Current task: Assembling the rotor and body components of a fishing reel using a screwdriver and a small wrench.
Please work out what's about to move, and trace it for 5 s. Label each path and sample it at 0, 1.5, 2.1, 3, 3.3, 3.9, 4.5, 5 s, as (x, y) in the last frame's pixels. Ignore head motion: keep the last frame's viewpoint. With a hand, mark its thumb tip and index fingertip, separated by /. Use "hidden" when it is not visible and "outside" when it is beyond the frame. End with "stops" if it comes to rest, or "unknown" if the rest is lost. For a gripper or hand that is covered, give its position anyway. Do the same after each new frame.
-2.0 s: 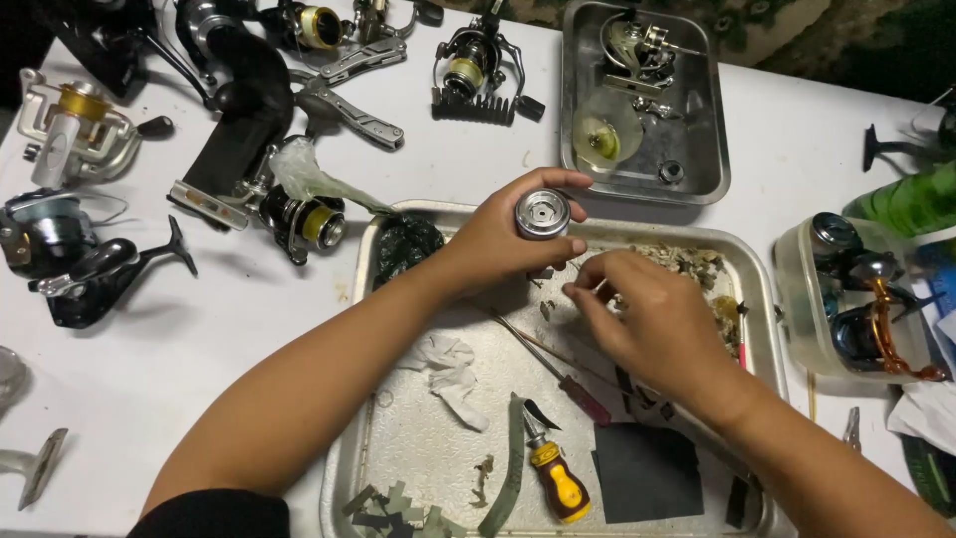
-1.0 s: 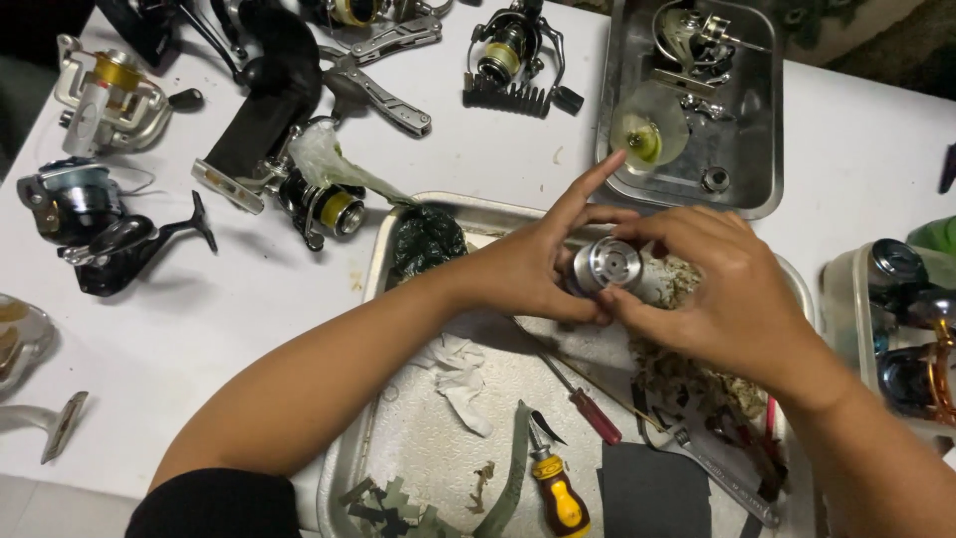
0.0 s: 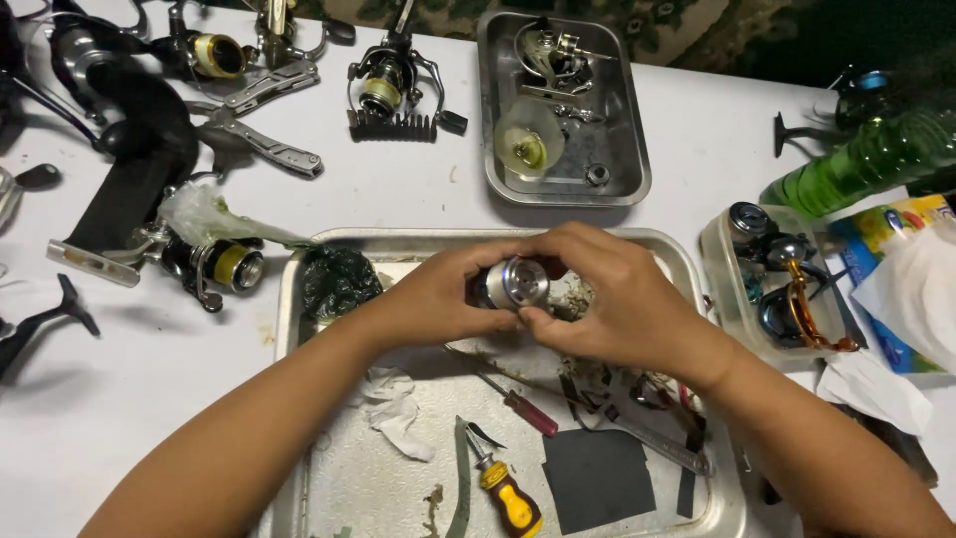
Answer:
silver and blue reel spool: (512, 284) (738, 226) (723, 257) (713, 179) (620, 128) (590, 127) (594, 143) (594, 143)
olive-silver reel body with shaft: (550, 57) (575, 52) (563, 64) outside outside (455, 180) (439, 227) (452, 219)
black rotor with wire bail: (533, 36) (533, 36) (533, 36) (533, 36) (533, 36) (533, 36) (539, 57) (627, 34)
left hand: (517, 328)/(542, 246) (578, 57)/(586, 2) (548, 54)/(556, 57) (581, 8)/outside outside (465, 191)/(466, 160) (443, 214)/(466, 211) (468, 226)/(473, 186)
right hand: (526, 312)/(520, 255) (755, 247)/(752, 190) (744, 273)/(734, 237) (724, 187)/(722, 147) (621, 130)/(614, 102) (578, 125)/(586, 90) (542, 78)/(547, 51) (653, 56)/(631, 38)

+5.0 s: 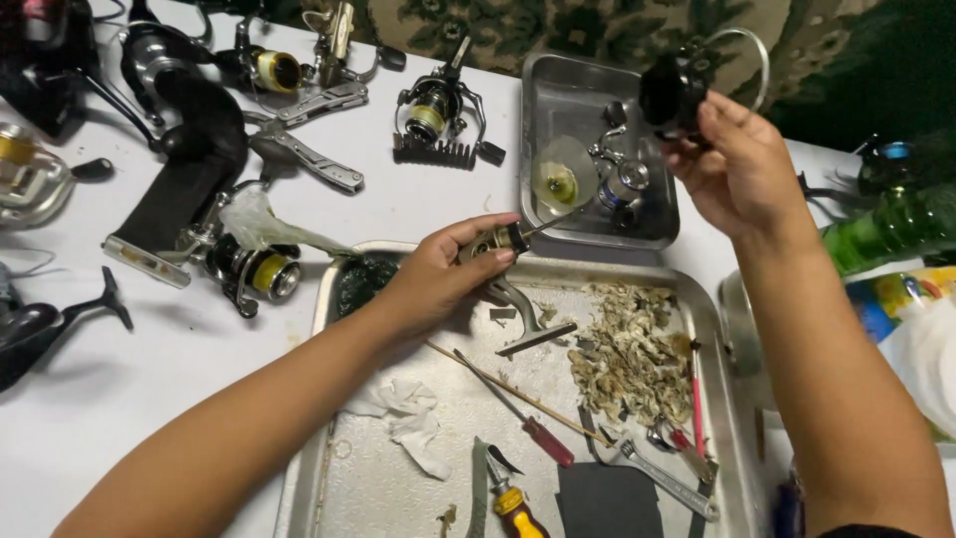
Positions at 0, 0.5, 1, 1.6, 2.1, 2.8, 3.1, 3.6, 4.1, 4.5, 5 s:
olive-silver reel body with shaft: (496, 251) (515, 285) (526, 281) (513, 273) (523, 286) (524, 288) (526, 289) (528, 290) (523, 285) (526, 287) (526, 292)
black rotor with wire bail: (675, 93) (669, 246) (626, 263) (620, 269) (609, 269) (595, 279) (590, 280) (585, 285) (606, 275) (601, 277) (579, 286)
left hand: (511, 259)/(515, 219) (549, 308)/(545, 251) (551, 297)/(549, 242) (531, 294)/(529, 244) (549, 303)/(543, 259) (554, 305)/(552, 266) (551, 309)/(551, 266) (543, 309)/(544, 267) (541, 304)/(535, 253) (545, 316)/(538, 263) (553, 327)/(548, 264)
right hand: (698, 115)/(677, 95) (700, 270)/(669, 241) (661, 277)/(635, 257) (650, 282)/(630, 258) (636, 292)/(621, 261) (607, 306)/(614, 268) (604, 309)/(617, 272) (609, 317)/(611, 279) (618, 301)/(622, 266) (613, 299)/(622, 260) (594, 311)/(604, 268)

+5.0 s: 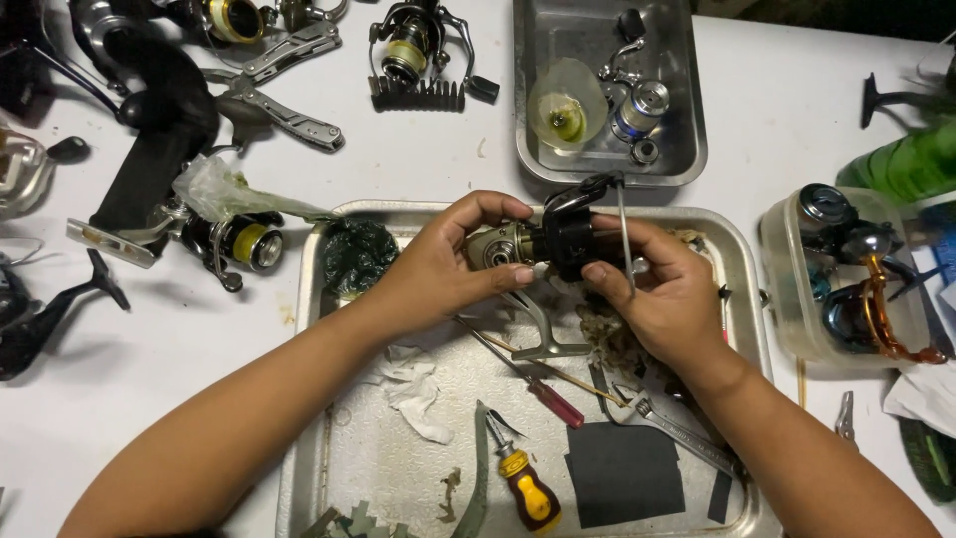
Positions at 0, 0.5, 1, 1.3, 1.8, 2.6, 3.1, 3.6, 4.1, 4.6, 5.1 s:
olive-silver reel body with shaft: (500, 250) (502, 259) (503, 264) (504, 268) (497, 267) (501, 272) (498, 278) (493, 284) (470, 276) (469, 283) (474, 271)
black rotor with wire bail: (574, 236) (556, 246) (560, 253) (564, 255) (560, 263) (558, 267) (564, 272) (550, 293) (505, 298) (511, 300) (526, 279)
left hand: (530, 287)/(528, 215) (536, 294)/(533, 207) (534, 297)/(538, 194) (548, 320)/(542, 207) (532, 308)/(537, 202) (519, 309)/(539, 201) (524, 315)/(540, 206) (527, 324)/(549, 218) (521, 335)/(539, 217) (515, 333)/(536, 236) (515, 326)/(528, 239)
right hand: (588, 264)/(600, 214) (566, 277)/(581, 225) (566, 279)/(580, 234) (567, 289)/(584, 240) (571, 323)/(579, 247) (573, 333)/(574, 233) (606, 338)/(569, 239) (578, 307)/(570, 260) (505, 325)/(529, 258) (493, 329)/(529, 264) (512, 319)/(538, 238)

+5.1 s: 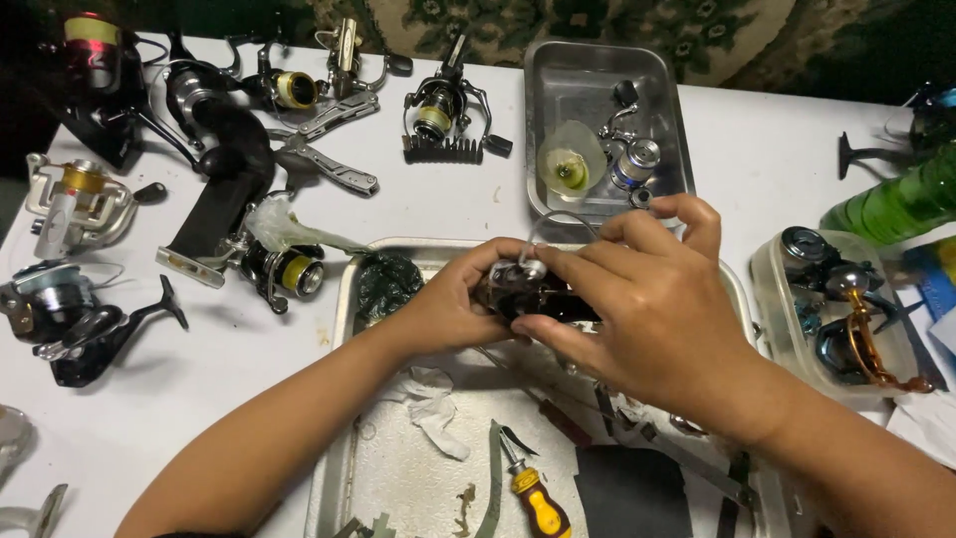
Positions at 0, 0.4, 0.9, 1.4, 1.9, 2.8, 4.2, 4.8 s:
olive-silver reel body with shaft: (493, 291) (497, 297) (492, 292) (497, 294) (509, 368) (510, 418) (538, 389) (557, 390)
black rotor with wire bail: (538, 293) (546, 297) (535, 282) (535, 284) (535, 315) (556, 376) (563, 355) (548, 343)
left hand: (528, 339)/(539, 265) (526, 344)/(540, 260) (523, 328)/(532, 250) (510, 316)/(545, 268) (501, 334)/(544, 319) (475, 389)/(561, 358) (534, 390)/(556, 314) (529, 359)/(546, 296)
right hand: (526, 328)/(547, 259) (558, 336)/(541, 269) (554, 329)/(556, 280) (525, 304)/(539, 276) (612, 458)/(569, 276) (554, 420)/(565, 323) (551, 395)/(550, 312) (547, 400)/(554, 315)

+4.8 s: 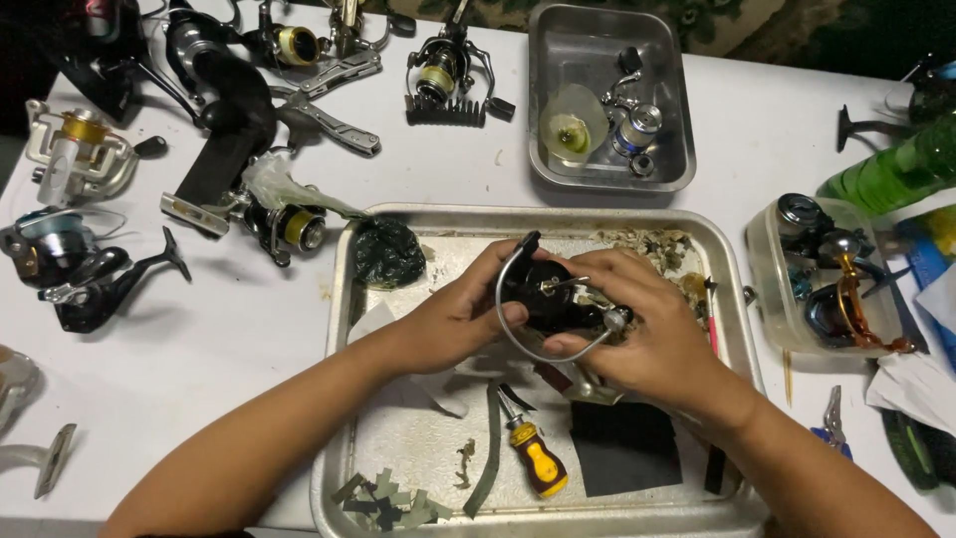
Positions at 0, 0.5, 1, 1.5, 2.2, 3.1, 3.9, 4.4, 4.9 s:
olive-silver reel body with shaft: (556, 338) (497, 285) (477, 288) (471, 299) (515, 294) (503, 296) (503, 303) (502, 305) (487, 295)
black rotor with wire bail: (548, 293) (478, 237) (468, 238) (464, 243) (522, 238) (512, 246) stops
short screwdriver with dark red handle: (550, 374) (550, 374) (548, 366) (601, 412) (606, 427) stops
long screwdriver with red handle: (677, 370) (677, 370) (677, 370) (677, 370) (684, 347) (783, 255) (560, 171) (578, 182) (668, 227)
left hand: (530, 306)/(547, 249) (462, 241)/(495, 247) (459, 226)/(481, 238) (452, 233)/(488, 232) (519, 227)/(550, 227) (516, 241)/(538, 233) (520, 247)/(545, 229) (521, 258)/(546, 223) (491, 205)/(523, 203)
right hand: (546, 347)/(555, 266) (657, 311)/(646, 306) (563, 382)/(570, 369) (620, 441)/(640, 437) (717, 396)/(729, 391) (925, 259)/(870, 247) (732, 181)/(719, 154) (699, 171)/(702, 131) (768, 214)/(766, 202)

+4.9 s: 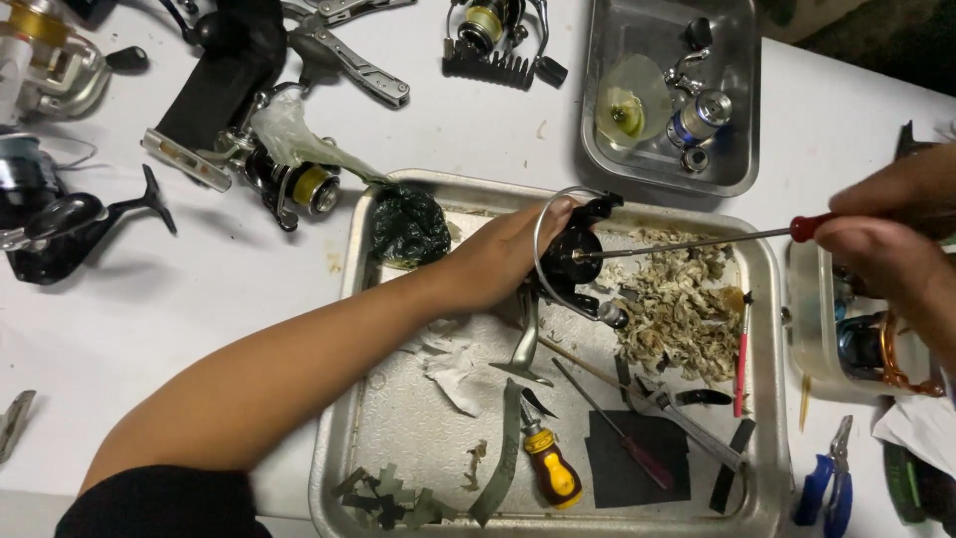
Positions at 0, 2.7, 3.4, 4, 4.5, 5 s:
olive-silver reel body with shaft: (530, 299) (525, 291) (526, 290) (518, 277) (515, 271) (515, 268)
black rotor with wire bail: (571, 254) (562, 236) (564, 236) (549, 223) (544, 217) (540, 211)
long screwdriver with red handle: (724, 239) (716, 218) (718, 233) (793, 209) (813, 175) (744, 100)
left hand: (562, 203)/(578, 195) (550, 187)/(575, 218) (553, 190)/(567, 180) (538, 170)/(559, 185) (526, 166)/(540, 220) (525, 157)/(558, 199)
right hand: (826, 235)/(821, 220) (777, 177)/(765, 133) (777, 254)/(780, 225) (835, 226)/(832, 222) (846, 184)/(839, 178) (760, 135)/(773, 109)

